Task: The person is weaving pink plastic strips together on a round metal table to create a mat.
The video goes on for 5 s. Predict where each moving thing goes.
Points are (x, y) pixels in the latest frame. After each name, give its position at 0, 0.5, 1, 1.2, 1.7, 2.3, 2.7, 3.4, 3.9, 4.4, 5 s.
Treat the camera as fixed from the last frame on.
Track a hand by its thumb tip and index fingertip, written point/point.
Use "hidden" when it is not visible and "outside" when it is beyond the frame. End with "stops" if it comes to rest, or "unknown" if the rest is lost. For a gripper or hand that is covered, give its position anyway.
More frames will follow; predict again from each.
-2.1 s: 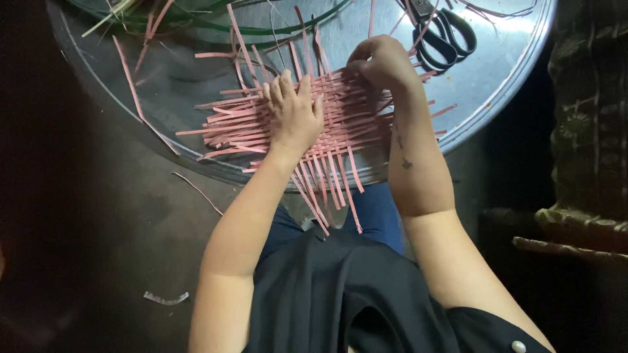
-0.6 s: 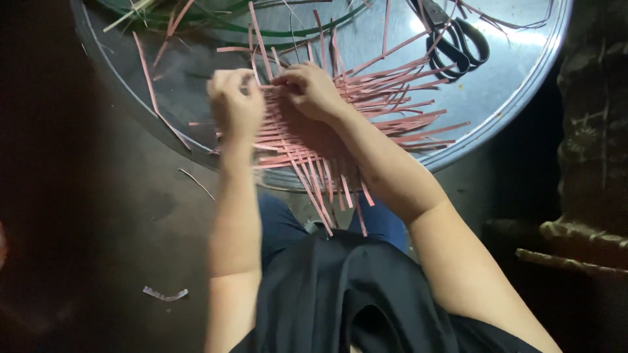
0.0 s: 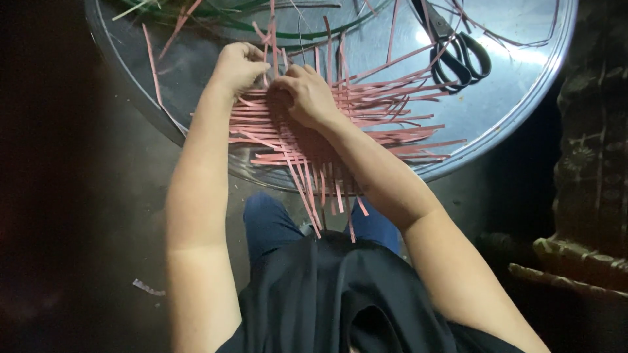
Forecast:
left hand: (267, 66)/(266, 63) (253, 69)/(254, 71) (242, 83)/(253, 78) (249, 72)/(247, 84) (248, 81)/(249, 78) (234, 61)/(246, 73) (244, 63)/(242, 72) (250, 65)/(247, 51) (256, 94)/(258, 85) (258, 95)/(259, 92) (248, 94)/(245, 95)
right hand: (285, 100)/(271, 87) (286, 88)/(278, 91) (280, 85)/(281, 89) (279, 84)/(281, 87) (276, 89)/(279, 85) (274, 88)/(279, 83) (275, 88)/(279, 82) (277, 88)/(274, 89) (279, 90)/(275, 85) (275, 96)/(274, 90) (275, 96)/(275, 90)

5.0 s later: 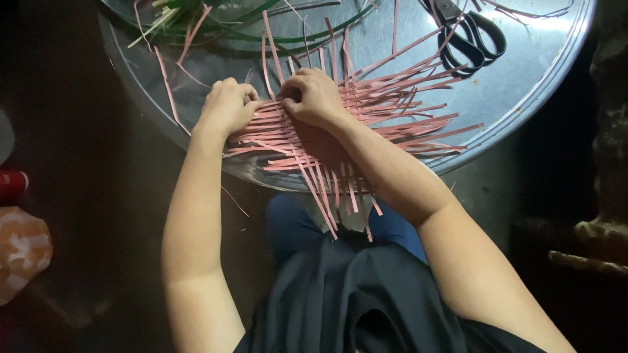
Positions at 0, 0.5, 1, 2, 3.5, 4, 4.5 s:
pink plastic strip: (275, 100) (288, 94) (288, 96) (297, 94) (308, 94) stops
left hand: (256, 103)/(254, 104) (281, 106)/(271, 102) (283, 120)/(275, 96) (289, 117)/(277, 95) (338, 145)/(318, 109) stops
right hand: (283, 102)/(283, 95) (305, 77)/(292, 69) (290, 99)/(296, 88) (319, 83)/(326, 86) (330, 82)/(330, 84) (327, 84)/(334, 87) (337, 88)/(330, 93)

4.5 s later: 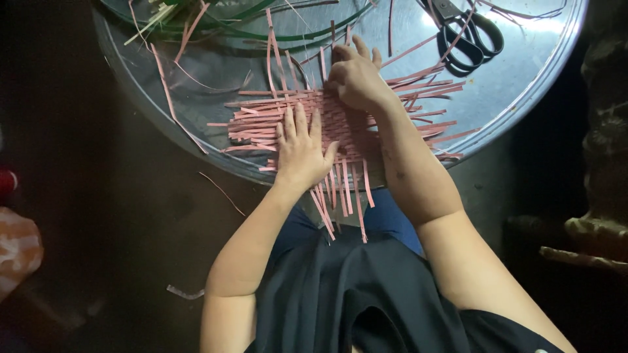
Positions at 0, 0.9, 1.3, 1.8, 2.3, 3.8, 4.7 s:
pink woven strip mat: (324, 126) (322, 126) (321, 122) (322, 123) (319, 121) (333, 117) (332, 119)
left hand: (338, 142)/(316, 108) (294, 123)/(280, 98) (294, 115)/(282, 84) (294, 112)/(273, 84) (295, 107)/(282, 86) (330, 103)/(337, 84) (342, 102)/(343, 79)
right hand: (335, 86)/(328, 91) (299, 92)/(300, 86) (297, 94)/(294, 85) (302, 93)/(294, 83) (332, 84)/(333, 72) (360, 78)/(361, 71) (362, 76)/(361, 82)

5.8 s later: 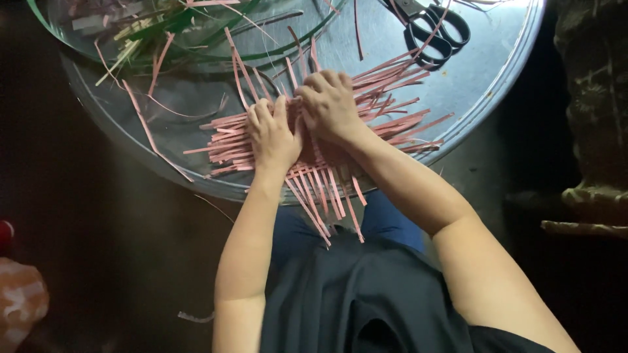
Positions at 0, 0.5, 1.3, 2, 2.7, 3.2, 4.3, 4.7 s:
pink plastic strip: (356, 29) (356, 29) (347, 17) (297, 36) (304, 15) (312, 23) (374, 70) (371, 71)
left hand: (302, 120)/(283, 100) (301, 120)/(284, 107) (303, 114)/(285, 104) (301, 115)/(283, 105) (291, 113)/(281, 106) (287, 80)/(292, 78) (313, 84)/(313, 87) (314, 82)/(314, 92)
right hand: (303, 103)/(300, 97) (297, 116)/(298, 106) (367, 39)/(372, 40) (368, 68)/(352, 54) (294, 65)/(300, 65) (291, 65)/(298, 76) (346, 72)/(349, 78) (343, 73)/(349, 78)

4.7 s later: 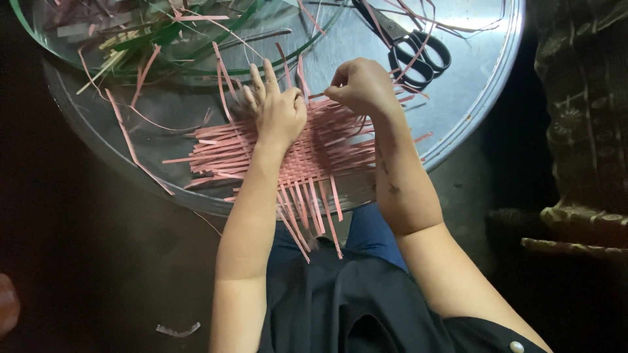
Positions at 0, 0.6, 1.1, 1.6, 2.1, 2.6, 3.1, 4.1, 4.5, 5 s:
pink plastic strip: (355, 90) (354, 90) (354, 92) (352, 93) (356, 84) (350, 80) (347, 80) (342, 85) stops
left hand: (299, 98)/(300, 107) (315, 106)/(301, 106) (312, 109)/(303, 103) (296, 103)/(303, 103) (297, 102)/(300, 91) (295, 94)/(292, 92) (276, 88)/(279, 95) (266, 84)/(268, 89) (273, 96)/(284, 93) (266, 94)/(277, 96)
right hand: (328, 91)/(334, 96) (329, 95)/(326, 101) (322, 100)/(329, 106) (315, 102)/(331, 104) (314, 95)/(308, 93) (311, 95)/(310, 93) (310, 72)/(309, 81) (298, 91)/(293, 92) (300, 90)/(290, 91) (293, 95)/(291, 97)

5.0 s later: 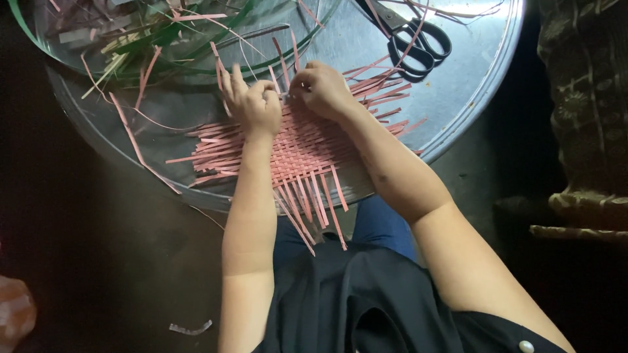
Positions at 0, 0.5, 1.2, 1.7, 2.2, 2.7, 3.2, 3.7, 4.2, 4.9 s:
pink plastic strip: (339, 81) (334, 74) (335, 75) (339, 61) (337, 70) (338, 67) (333, 71) (334, 69) (332, 69) (329, 68)
left hand: (267, 90)/(278, 93) (269, 83)/(279, 88) (271, 85)/(278, 93) (269, 85)/(276, 92) (271, 85)/(276, 95) (271, 84)/(276, 92) (273, 81)/(282, 92) (267, 90)/(281, 86) (275, 93)/(279, 92) (279, 99)/(280, 94)
right hand: (293, 90)/(291, 93) (295, 89)/(294, 90) (299, 89)/(286, 85) (307, 53)/(309, 59) (291, 94)/(286, 89) (297, 74)/(293, 73) (286, 90)/(292, 94) (284, 86)/(290, 89) (284, 85)/(287, 90) (288, 89)/(287, 89)

